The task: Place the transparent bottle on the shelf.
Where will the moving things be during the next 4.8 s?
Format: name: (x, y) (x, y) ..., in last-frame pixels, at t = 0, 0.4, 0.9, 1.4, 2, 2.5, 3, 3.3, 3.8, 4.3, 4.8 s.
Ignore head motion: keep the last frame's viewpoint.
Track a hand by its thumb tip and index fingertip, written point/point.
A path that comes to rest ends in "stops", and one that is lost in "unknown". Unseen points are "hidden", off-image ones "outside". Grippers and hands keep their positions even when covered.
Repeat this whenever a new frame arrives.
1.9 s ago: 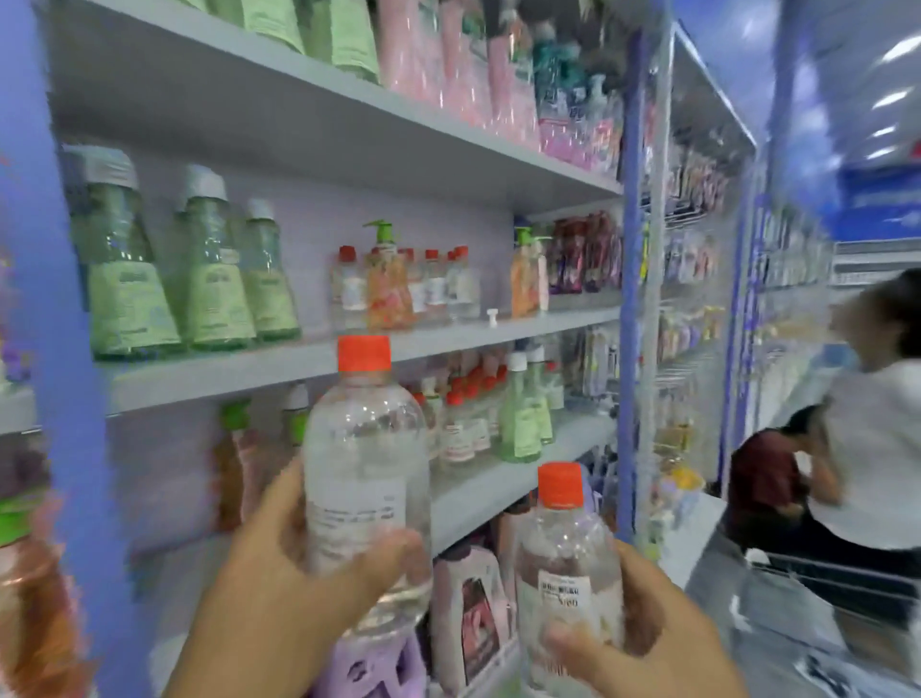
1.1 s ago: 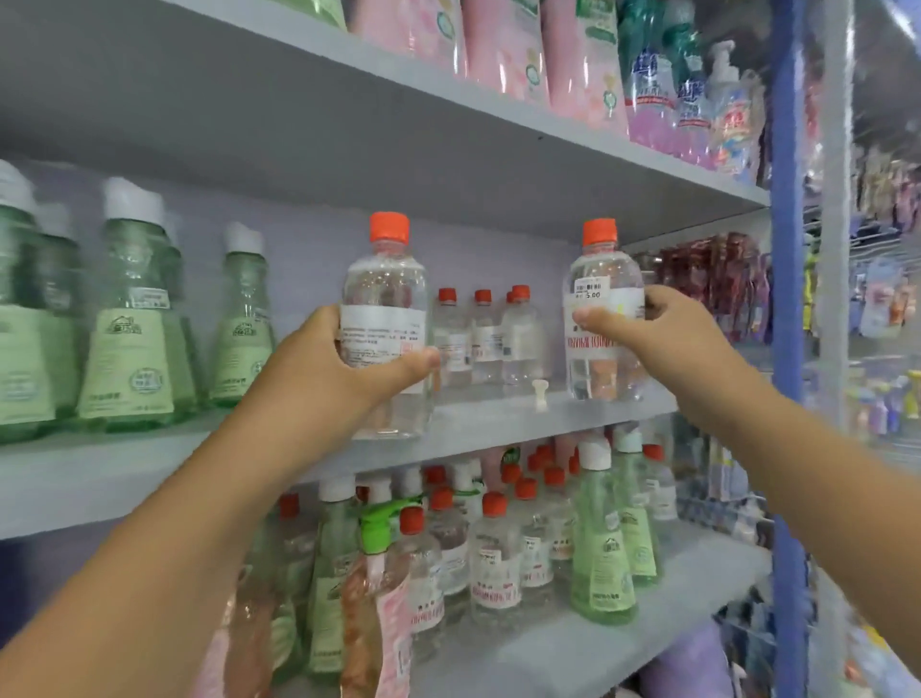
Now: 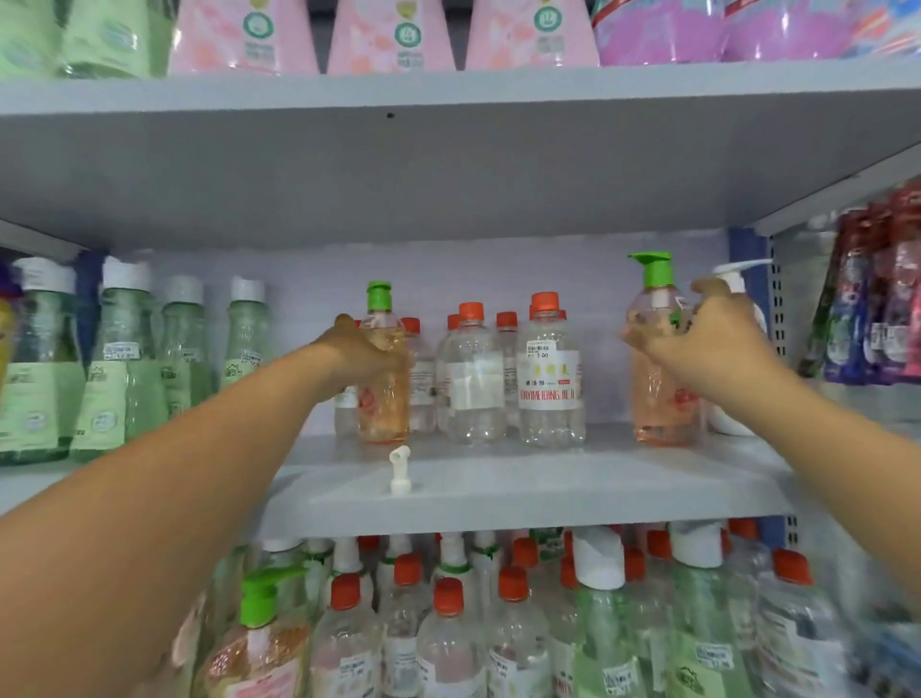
clear bottle with red cap: (550, 374) (550, 374) (550, 374) (550, 374) (550, 374) (550, 374) (550, 374) (550, 374) (550, 374) (567, 375) (621, 372)
pink bottle with green pump: (381, 374) (377, 373) (269, 376) (146, 382) (125, 357) stops
pink bottle with green pump: (662, 363) (630, 362) (488, 368) (255, 378) (224, 359) stops
left hand: (414, 357)/(361, 330) (405, 366)/(364, 351) (304, 359)/(242, 338) (178, 378)/(82, 294) (379, 321)/(365, 302) (376, 346)/(359, 324) (367, 339)/(354, 346) (377, 347)/(355, 351) (381, 328)/(348, 306) (414, 352)/(410, 314) (468, 326)/(448, 302)
right hand: (619, 329)/(683, 292) (587, 369)/(625, 365) (460, 367)/(479, 355) (228, 381)/(277, 394) (440, 358)/(466, 297) (406, 288)/(425, 287) (396, 329)/(410, 334) (402, 330)/(399, 332) (433, 253)/(444, 253) (532, 338)/(549, 315) (581, 338)/(603, 311)

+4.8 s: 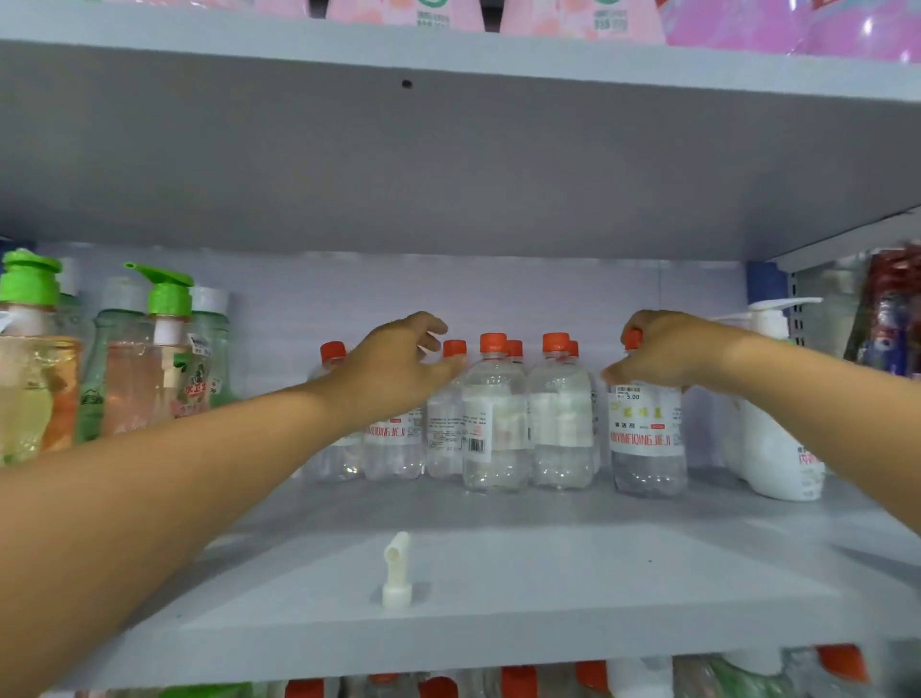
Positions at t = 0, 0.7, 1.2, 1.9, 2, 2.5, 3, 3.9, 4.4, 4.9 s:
clear bottle with red cap: (495, 417) (390, 423) (347, 431) (365, 438) stops
clear bottle with red cap: (560, 414) (559, 414) (699, 420) (709, 420) stops
left hand: (475, 357)/(448, 327) (411, 392)/(378, 344) (414, 354)/(382, 301) (452, 357)/(443, 365) (460, 357)/(443, 362) (461, 351)/(442, 360) (477, 358)/(448, 352) (501, 358)/(481, 323) (504, 389)/(483, 345) (411, 271)/(403, 257)
right hand: (602, 377)/(624, 346) (526, 390)/(558, 384) (676, 391)/(688, 372) (502, 350)/(525, 365) (498, 351)/(521, 364) (492, 352)/(511, 355) (492, 351)/(509, 354) (562, 357)/(579, 370) (546, 354)/(577, 356) (662, 307)/(681, 309)

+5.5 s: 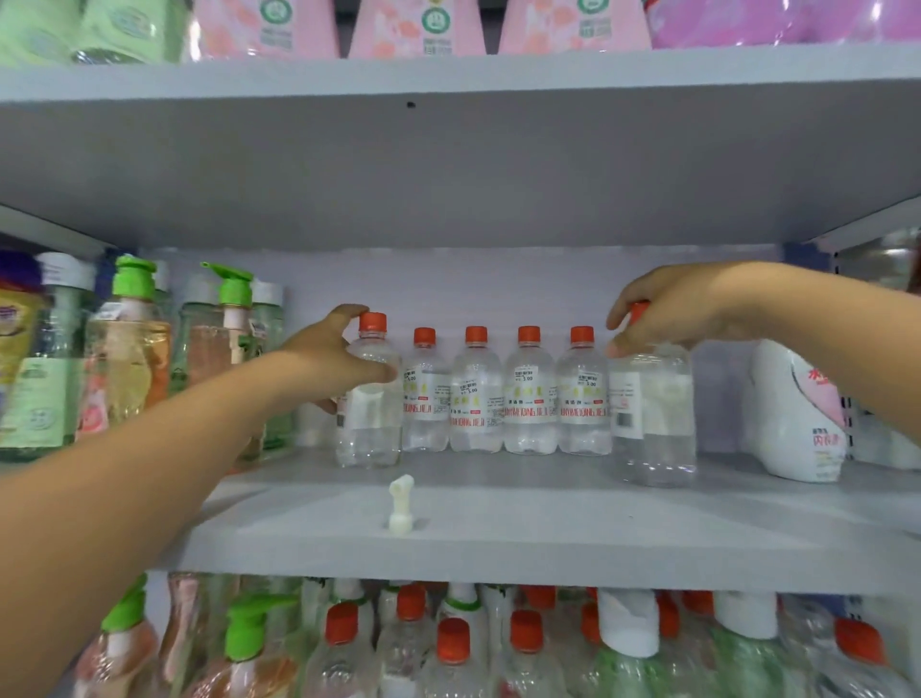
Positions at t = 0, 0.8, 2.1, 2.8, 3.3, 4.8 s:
clear bottle with red cap: (370, 396) (427, 395) (420, 396) (330, 394) (337, 394) (344, 395)
clear bottle with red cap: (654, 398) (655, 395) (636, 391) stops
clear bottle with red cap: (652, 400) (548, 399) (550, 399) (415, 397) (413, 398) (404, 396)
left hand: (397, 368)/(371, 307) (425, 372)/(414, 343) (427, 387)/(398, 341) (348, 425)/(313, 351) (358, 429)/(331, 391) (364, 431)/(334, 402)
right hand: (603, 353)/(605, 332) (630, 366)/(658, 346) (538, 327)/(543, 337) (402, 370)/(415, 361) (380, 370)/(419, 336) (372, 438)/(401, 405)

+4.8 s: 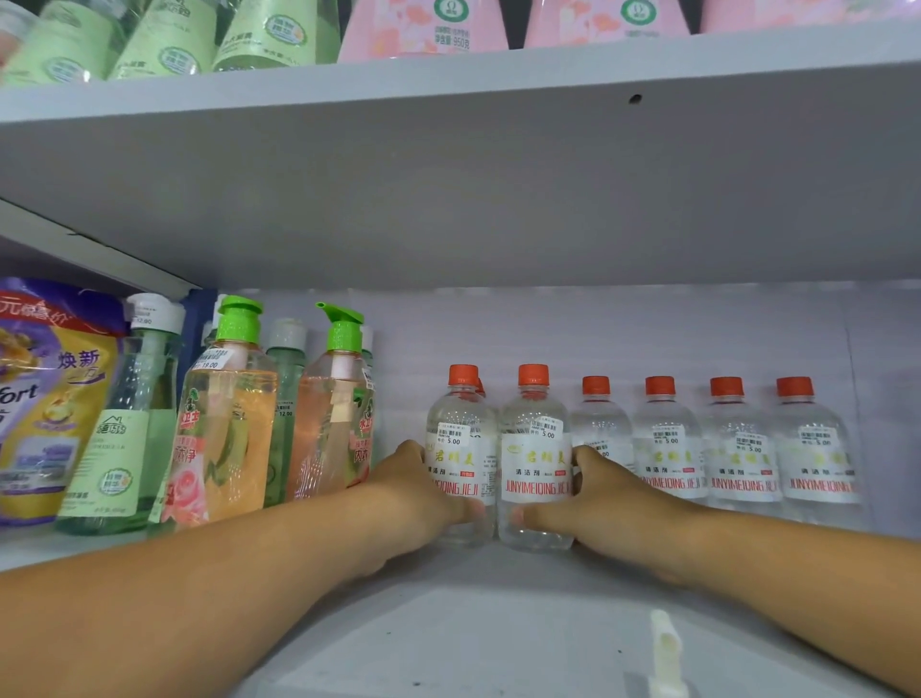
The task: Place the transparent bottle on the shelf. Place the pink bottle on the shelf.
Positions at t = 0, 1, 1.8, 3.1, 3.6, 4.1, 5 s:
pink bottle with green pump: (223, 432) (223, 432) outside outside outside stops
pink bottle with green pump: (334, 429) (334, 429) (90, 498) outside outside outside outside
left hand: (485, 503)/(439, 463) (239, 349)/(211, 341) unknown
right hand: (505, 515)/(531, 472) (483, 410)/(518, 411) outside/(74, 455) outside outside outside outside

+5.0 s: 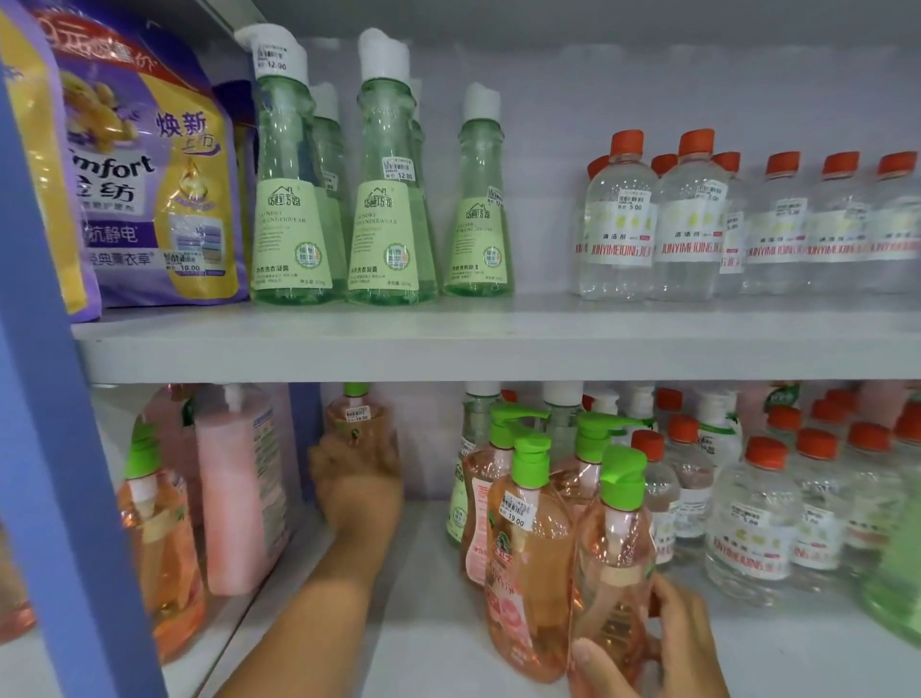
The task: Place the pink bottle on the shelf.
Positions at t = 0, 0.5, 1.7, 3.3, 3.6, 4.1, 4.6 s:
pink bottle with green pump: (528, 568) (528, 568) (413, 497) (360, 463) (350, 461) (340, 470) (344, 467)
pink bottle with green pump: (612, 583) (585, 586) (478, 533) (471, 532) (411, 519) (405, 479) (408, 466)
pink bottle with green pump: (358, 439) (354, 458) (354, 458) hidden hidden hidden hidden
pink bottle with green pump: (491, 496) (444, 509) hidden (396, 427) (396, 427) hidden hidden
left hand: (395, 426)/(355, 439) (439, 503)/(434, 473) (445, 532)/(389, 496) (406, 479)/(418, 483) (388, 470)/(334, 443) (354, 484)/(331, 471) (381, 503)/(312, 478)
right hand: (565, 651)/(616, 562) (589, 629)/(569, 584) (434, 575)/(510, 503) (431, 585)/(490, 500) (388, 572)/(432, 497) (379, 502)/(438, 473) (406, 528)/(445, 473)

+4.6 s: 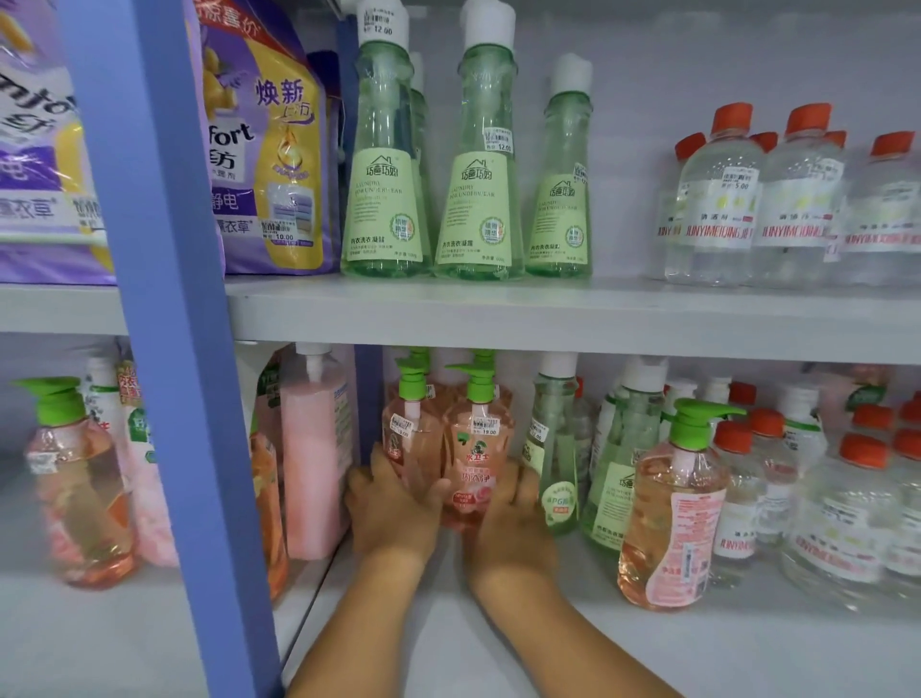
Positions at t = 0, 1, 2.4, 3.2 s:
pink bottle with green pump: (412, 443) (413, 432) (357, 449) (357, 449)
pink bottle with green pump: (476, 446) (472, 440) (455, 442) (455, 442)
pink bottle with green pump: (673, 515) (673, 515) (474, 501) (504, 498)
pink bottle with green pump: (268, 511) hidden (209, 515) (370, 501)
pink bottle with green pump: (79, 492) (79, 492) (79, 492) (74, 474)
left hand: (449, 481)/(379, 453) (433, 480)/(389, 442) (236, 548)/(248, 508) (72, 520)/(38, 515)
right hand: (473, 507)/(511, 455) (510, 428)/(481, 340) (438, 526)/(488, 498) (303, 552)/(407, 457)

